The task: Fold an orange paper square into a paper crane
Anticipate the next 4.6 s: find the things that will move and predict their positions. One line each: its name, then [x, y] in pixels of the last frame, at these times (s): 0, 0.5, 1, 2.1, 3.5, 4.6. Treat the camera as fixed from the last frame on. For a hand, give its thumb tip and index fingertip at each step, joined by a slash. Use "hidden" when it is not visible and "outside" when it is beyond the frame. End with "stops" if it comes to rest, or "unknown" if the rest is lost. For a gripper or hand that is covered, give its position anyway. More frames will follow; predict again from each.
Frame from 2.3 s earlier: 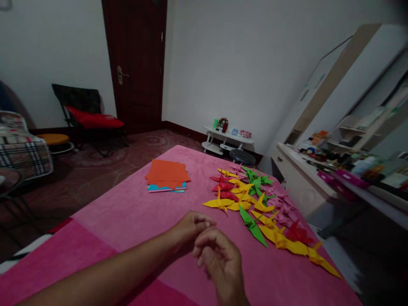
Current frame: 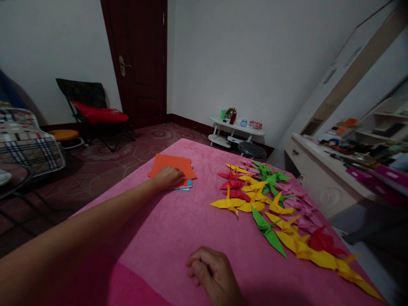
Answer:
orange paper square: [174, 167] [174, 167] [183, 223] [216, 248] [222, 248] [226, 234]
left hand: [184, 178]/[181, 179] [182, 175]/[181, 176] [195, 254]/[190, 254] [201, 305]/[223, 275] [200, 236]/[199, 226] [210, 218]/[211, 214]
right hand: [192, 261]/[187, 272] [194, 259]/[188, 271] [235, 228]/[235, 217] [235, 244]/[237, 225] [241, 253]/[247, 254] [242, 234]/[244, 223]

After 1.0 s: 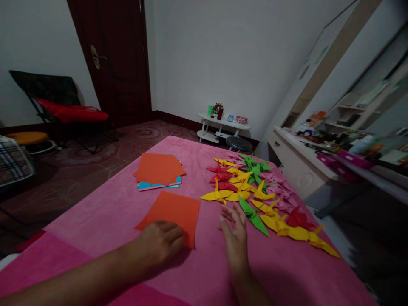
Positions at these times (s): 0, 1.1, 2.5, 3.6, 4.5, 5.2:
orange paper square: [172, 217] [204, 236] [211, 236] [215, 222] [215, 223] [218, 224]
left hand: [186, 244]/[182, 245] [194, 289]/[213, 259] [191, 228]/[191, 219] [200, 211]/[201, 206] [200, 213]/[202, 207] [205, 220]/[210, 214]
right hand: [223, 216]/[223, 206] [224, 230]/[225, 214] [230, 238]/[235, 238] [230, 221]/[232, 211] [234, 219]/[238, 221] [235, 221]/[231, 219]

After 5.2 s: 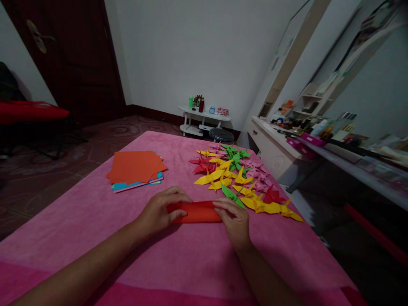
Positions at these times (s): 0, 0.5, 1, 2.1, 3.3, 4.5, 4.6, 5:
orange paper square: [196, 212] [198, 209] [198, 206] [201, 208] [198, 215] [200, 220] [199, 220] [208, 216]
left hand: [187, 211]/[192, 204] [185, 206]/[188, 209] [180, 198]/[180, 206] [181, 201]/[179, 204] [178, 203]/[177, 200] [195, 229]/[187, 216] [192, 233]/[187, 215] [196, 224]/[189, 215]
right hand: [217, 207]/[213, 206] [218, 207]/[217, 204] [222, 202]/[220, 200] [224, 202]/[228, 205] [215, 206]/[221, 200] [213, 211]/[214, 205] [213, 210]/[214, 205] [171, 231]/[180, 202]

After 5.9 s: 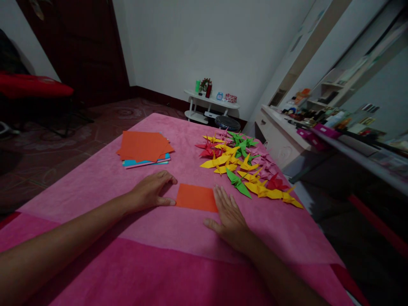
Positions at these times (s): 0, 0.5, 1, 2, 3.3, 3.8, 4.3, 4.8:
orange paper square: [198, 198] [193, 195] [197, 197] [192, 192] [193, 168] [192, 179] [193, 172] [194, 171]
left hand: [175, 202]/[176, 184] [222, 248]/[221, 197] [173, 209]/[175, 179] [186, 181]/[186, 179] [196, 173]/[195, 172] [190, 182]/[190, 181] [184, 175]/[191, 170] unknown
right hand: [204, 219]/[215, 190] [208, 217]/[213, 193] [209, 213]/[211, 193] [195, 191]/[199, 175] [197, 176]/[198, 176] [206, 171]/[207, 175] [208, 177]/[201, 177] [200, 174]/[202, 181]

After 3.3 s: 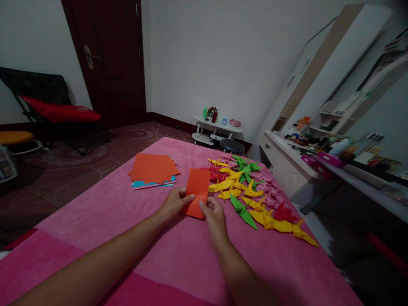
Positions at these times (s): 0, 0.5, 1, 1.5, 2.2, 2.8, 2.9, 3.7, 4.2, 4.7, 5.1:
orange paper square: [197, 193] [196, 204] [197, 197] [197, 195] [195, 196] [193, 197] [193, 198] [194, 202] stops
left hand: [199, 198]/[199, 197] [193, 208]/[193, 207] [187, 199]/[195, 195] unknown
right hand: [200, 202]/[201, 201] [209, 197]/[210, 201] [211, 202]/[204, 203] [204, 199]/[205, 206] [201, 199]/[204, 201] [202, 194]/[203, 204] [202, 194]/[203, 202] [202, 195]/[203, 199] [203, 195]/[205, 200] stops

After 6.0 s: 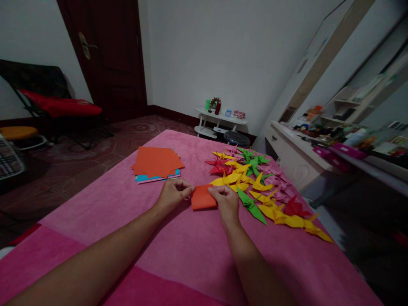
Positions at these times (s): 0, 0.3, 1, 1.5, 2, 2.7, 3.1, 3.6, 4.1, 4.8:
orange paper square: [203, 198] [204, 199] [200, 204] [200, 205] [201, 206] [201, 206] [201, 206] [201, 206] [200, 206] [198, 201]
left hand: [196, 189]/[192, 193] [196, 189]/[191, 192] [188, 196]/[195, 197] [194, 197]/[195, 204] [199, 207]/[197, 203] [204, 214]/[198, 203] [202, 214]/[198, 202] [202, 214]/[198, 202] [198, 220]/[198, 202] [200, 200]/[198, 194]
right hand: [211, 188]/[214, 193] [211, 189]/[216, 192] [208, 197]/[206, 196] [207, 198]/[204, 197] [206, 204]/[204, 200] [204, 210]/[204, 204] [213, 208]/[217, 214] [210, 211]/[214, 217] [210, 216]/[216, 220] [203, 200]/[210, 201]

